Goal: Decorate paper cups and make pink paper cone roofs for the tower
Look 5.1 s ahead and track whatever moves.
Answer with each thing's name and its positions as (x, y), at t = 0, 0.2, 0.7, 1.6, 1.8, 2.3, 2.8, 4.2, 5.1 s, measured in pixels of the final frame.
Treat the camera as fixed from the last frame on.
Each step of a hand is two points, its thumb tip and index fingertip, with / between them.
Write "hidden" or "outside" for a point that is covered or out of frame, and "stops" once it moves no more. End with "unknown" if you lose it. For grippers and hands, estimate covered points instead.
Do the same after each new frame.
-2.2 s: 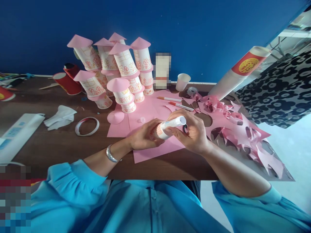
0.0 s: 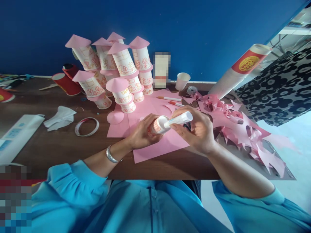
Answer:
white glue tube with blue label: (180, 119) (174, 123) (181, 113) (173, 122) (181, 112) (178, 107) (167, 119) (164, 111) (171, 102)
left hand: (162, 134)/(163, 121) (163, 136)/(165, 123) (163, 135)/(163, 121) (161, 131)/(162, 119) (166, 136)/(164, 119) (164, 135)/(160, 117) (169, 124)/(170, 112) (165, 114)/(160, 112) (149, 116)/(149, 116)
right hand: (170, 125)/(172, 121) (165, 128)/(166, 124) (172, 115)/(175, 115) (164, 126)/(166, 124) (171, 114)/(175, 111) (183, 102)/(178, 105) (176, 112)/(171, 121) (174, 114)/(175, 109) (180, 106)/(180, 104)

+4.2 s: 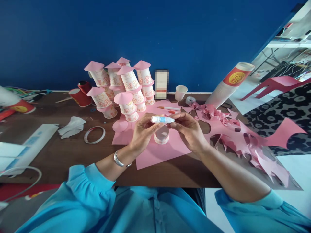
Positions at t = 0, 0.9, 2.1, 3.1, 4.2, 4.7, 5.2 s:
white glue tube with blue label: (163, 120) (171, 113) (165, 121) (176, 114) (174, 114) stops
small clear glue cap: hidden (148, 124) (156, 121) (168, 111) stops
left hand: (164, 122)/(160, 121) (151, 125)/(151, 124) (157, 121)/(155, 117) (149, 124)/(154, 122) (124, 129)/(123, 122) (122, 132)/(124, 122) (117, 134)/(120, 126)
right hand: (172, 123)/(173, 118) (177, 116)/(177, 114) (171, 121)/(170, 119) (183, 113)/(180, 111) (178, 116)/(175, 117) stops

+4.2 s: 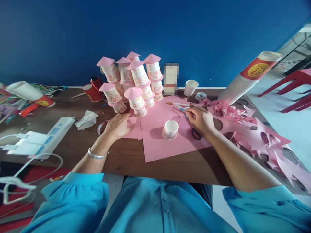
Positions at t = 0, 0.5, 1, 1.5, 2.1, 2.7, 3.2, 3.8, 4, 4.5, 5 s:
pink paper cone roof: (131, 121) (131, 121) (131, 121) (131, 121) (134, 127) (135, 131) (152, 122) (176, 121) (178, 121) (175, 125) (173, 126)
left hand: (133, 124)/(132, 117) (132, 126)/(133, 116) (127, 128)/(129, 120) (128, 129)/(132, 120) (134, 132)/(135, 119) (134, 137)/(134, 122) (150, 119)/(147, 109) (178, 120)/(170, 107) (180, 120)/(172, 108) (167, 124)/(163, 116) (166, 127)/(164, 118)
right hand: (187, 112)/(184, 113) (188, 110)/(185, 111) (187, 112)/(184, 112) (187, 112)/(183, 113) (185, 114)/(181, 115) (185, 115)/(181, 115) (183, 112)/(182, 115) (183, 118)/(185, 125) (183, 119)/(188, 126) (179, 125)/(186, 129) (178, 128)/(185, 131)

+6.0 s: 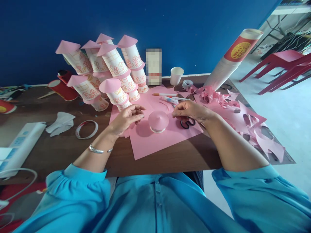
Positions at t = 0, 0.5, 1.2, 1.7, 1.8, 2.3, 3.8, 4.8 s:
short patterned paper cup: (158, 129) (156, 128) (155, 126) (155, 126) (155, 126) (150, 119) (155, 128) (155, 128)
pink paper cone roof: (158, 120) (158, 120) (158, 118) (159, 117) (159, 118) (148, 107) (154, 117) (152, 120)
left hand: (146, 117)/(145, 110) (159, 136)/(155, 116) (163, 132)/(158, 117) (165, 132)/(159, 116) (165, 132)/(159, 117) (159, 123)/(152, 108) (150, 115)/(144, 119) (151, 117)/(145, 123)
right hand: (168, 115)/(174, 117) (167, 110)/(171, 111) (160, 125)/(152, 108) (155, 126)/(149, 111) (154, 127)/(148, 112) (163, 115)/(158, 101) (153, 134)/(152, 113) (153, 123)/(148, 114)

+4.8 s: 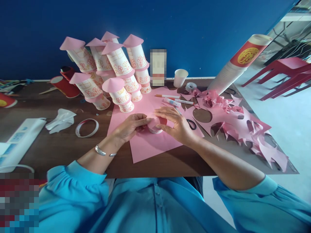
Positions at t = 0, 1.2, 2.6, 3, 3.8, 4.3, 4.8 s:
left hand: (154, 119)/(147, 125) (160, 123)/(159, 104) (169, 119)/(171, 117) (165, 123)/(168, 105) (156, 124)/(157, 113) (155, 125)/(157, 114) (148, 112)/(150, 102)
right hand: (155, 125)/(151, 116) (168, 112)/(169, 92) (173, 107)/(179, 90) (169, 111)/(173, 93) (158, 124)/(162, 99) (157, 125)/(162, 99) (154, 125)/(158, 98)

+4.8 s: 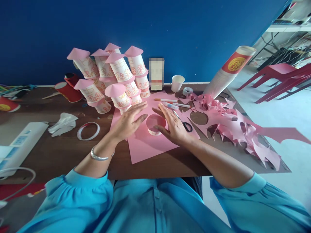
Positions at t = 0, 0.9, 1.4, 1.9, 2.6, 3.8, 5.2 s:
short patterned paper cup: (155, 132) (148, 132) (149, 132) (153, 132) (154, 131) (152, 128) (123, 125)
pink paper cone roof: (155, 123) (149, 126) (150, 126) (154, 124) (155, 123) (153, 117) (118, 116)
left hand: (148, 115)/(149, 105) (154, 131)/(155, 125) (155, 132)/(156, 124) (156, 134)/(154, 125) (156, 133)/(153, 125) (157, 131)/(154, 117) (125, 127)/(118, 115)
right hand: (154, 128)/(157, 102) (147, 123)/(139, 122) (148, 125)/(143, 125) (151, 121)/(144, 115) (149, 125)/(153, 100) (166, 109)/(170, 94) (161, 116)/(159, 111)

